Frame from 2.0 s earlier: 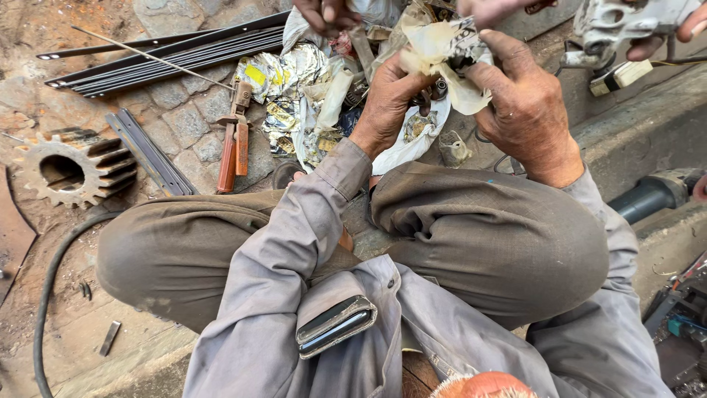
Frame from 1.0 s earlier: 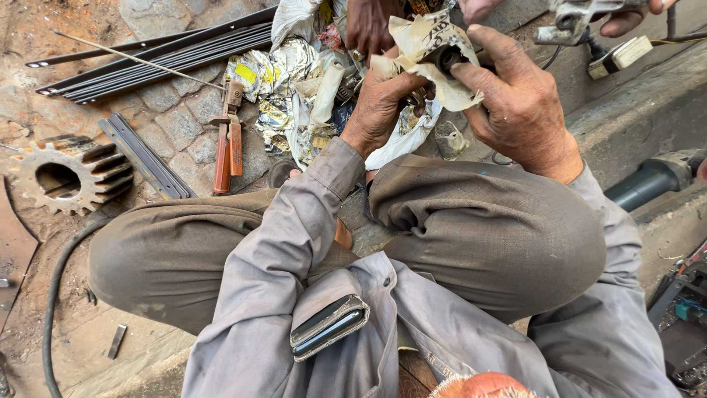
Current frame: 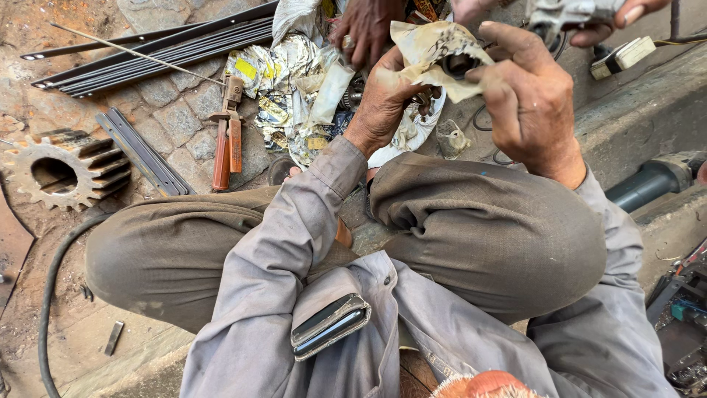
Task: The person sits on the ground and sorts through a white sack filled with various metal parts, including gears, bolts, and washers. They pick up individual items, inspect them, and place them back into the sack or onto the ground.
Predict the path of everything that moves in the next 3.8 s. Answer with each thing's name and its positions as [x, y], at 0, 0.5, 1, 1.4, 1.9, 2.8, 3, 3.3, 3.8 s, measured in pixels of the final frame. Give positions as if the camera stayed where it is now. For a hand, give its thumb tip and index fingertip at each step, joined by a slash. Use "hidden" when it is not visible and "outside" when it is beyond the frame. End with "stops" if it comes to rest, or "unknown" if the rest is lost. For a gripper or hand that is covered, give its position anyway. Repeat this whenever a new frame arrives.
cream printed plastic wrapper: [433, 51] [434, 59] [434, 72] [461, 106] [453, 81] [436, 70] [436, 72] [417, 89] hidden
steel bearing rings: [458, 64] [460, 68] [452, 68] [451, 128] [414, 146] [384, 124] [381, 122] [388, 113] [397, 116]
left hand: [426, 75]/[431, 49] [431, 81]/[431, 50] [434, 82]/[430, 59] [453, 132]/[453, 121] [417, 142]/[423, 136] [380, 110]/[390, 113] [378, 102]/[389, 108] [362, 87]/[393, 94] [365, 96]/[398, 100]
right hand: [479, 81]/[479, 74] [464, 85]/[475, 56] [447, 124]/[473, 60] [469, 110]/[467, 104] [462, 91]/[463, 85] [414, 95]/[404, 83] [409, 105]/[404, 85] [419, 111]/[427, 69] [404, 130]/[403, 98]

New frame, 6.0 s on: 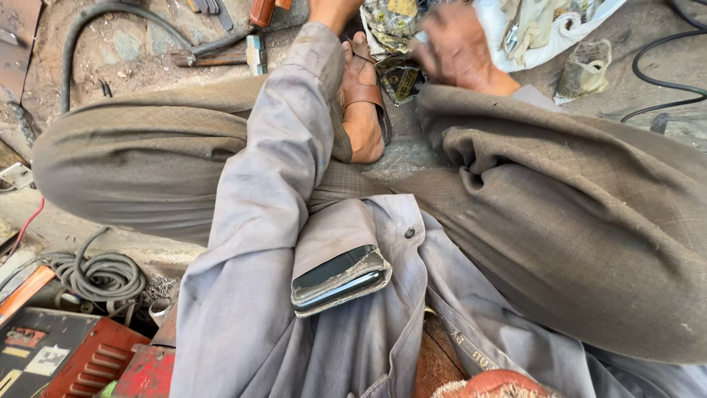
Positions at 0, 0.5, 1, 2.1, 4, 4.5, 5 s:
dark blue plastic packet: hidden [431, 2] outside outside outside outside outside
translucent plastic bag of bolts: [528, 24] [528, 24] [528, 24] [528, 24] [528, 24] [520, 5] [516, 10]
right hand: [421, 48]/[425, 23] [437, 18]/outside [502, 6]/outside outside [557, 45]/[558, 28] [522, 28]/[524, 16] [533, 40]/[534, 29]

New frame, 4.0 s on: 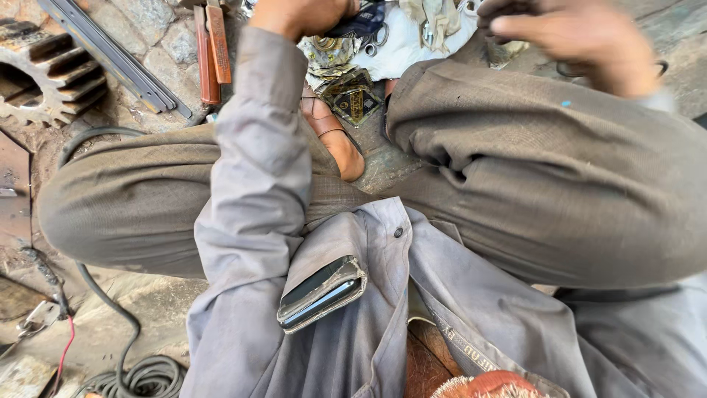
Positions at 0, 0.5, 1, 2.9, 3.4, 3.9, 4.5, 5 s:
dark blue plastic packet: [362, 20] [354, 29] [346, 37] hidden hidden hidden hidden hidden
translucent plastic bag of bolts: [435, 18] [448, 12] [447, 20] outside outside outside outside outside
right hand: [496, 30]/[491, 15] [458, 25]/[456, 15] [473, 32]/[470, 23] [539, 13]/[546, 1] outside outside outside outside

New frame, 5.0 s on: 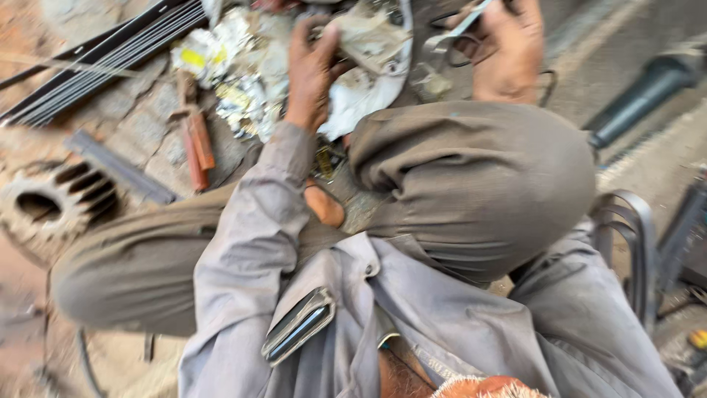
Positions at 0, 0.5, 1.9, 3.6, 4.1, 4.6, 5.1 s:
translucent plastic bag of bolts: [367, 40] [364, 46] [373, 89] hidden [373, 55] [347, 91] [323, 79]
left hand: [333, 28]/[331, 20] [346, 31]/[344, 20] [309, 62]/[315, 32] unknown
right hand: [494, 9]/outside [394, 50]/[391, 43] unknown

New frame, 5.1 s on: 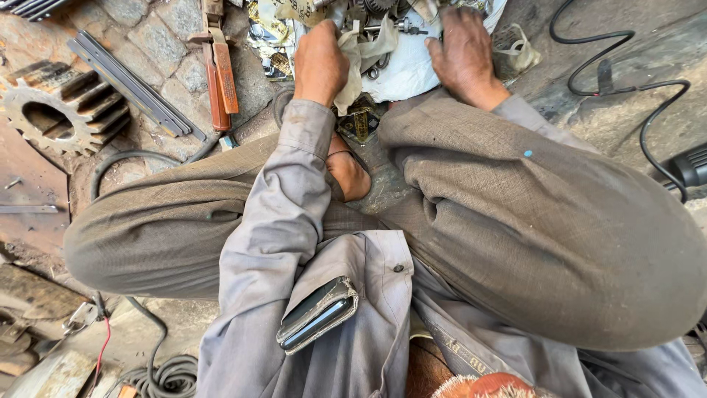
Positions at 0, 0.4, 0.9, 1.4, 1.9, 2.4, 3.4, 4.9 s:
small flat sprocket: hidden hidden hidden hidden [377, 37] [394, 54] [358, 40] [362, 42]
left hand: [336, 46]/[338, 38] [319, 28]/[322, 16] [320, 45]/[323, 32] [317, 45]/[319, 41] [308, 50]/[310, 39] unknown
right hand: [435, 42]/[447, 11] [409, 62]/[410, 30] [427, 43]/[424, 30] [436, 35]/[438, 18] [394, 47]/[394, 36] [408, 57]/[404, 49] outside outside

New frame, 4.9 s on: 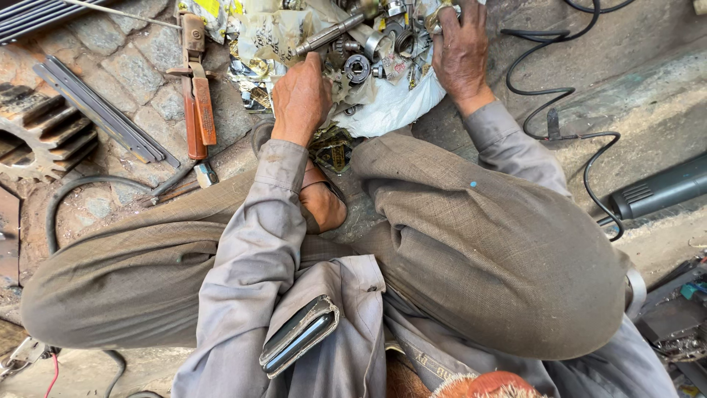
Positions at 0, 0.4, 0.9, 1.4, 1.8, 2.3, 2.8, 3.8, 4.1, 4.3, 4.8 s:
foil-wrapped metal part: [440, 18] [380, 46] [394, 16] [394, 16] [394, 16] [394, 16] [394, 16] [394, 16] [394, 16] [394, 16] hidden
steel gear in red-labelled packet: hidden hidden hidden outside [380, 45] [356, 56] stops
small metal bushing: hidden hidden hidden hidden hidden hidden hidden outside [398, 65] [407, 88] [410, 109]
left hand: [325, 80]/[315, 67] [324, 81]/[314, 68] [324, 83]/[312, 71] [323, 82]/[311, 72] [323, 81]/[310, 70] [323, 82]/[311, 70] [326, 80]/[311, 69] [333, 76]/[320, 61] [388, 63]/[387, 44] [404, 92]/[405, 78] [409, 101]/[398, 95]
right hand: [441, 26]/[444, 12] [372, 53]/[381, 36] unknown

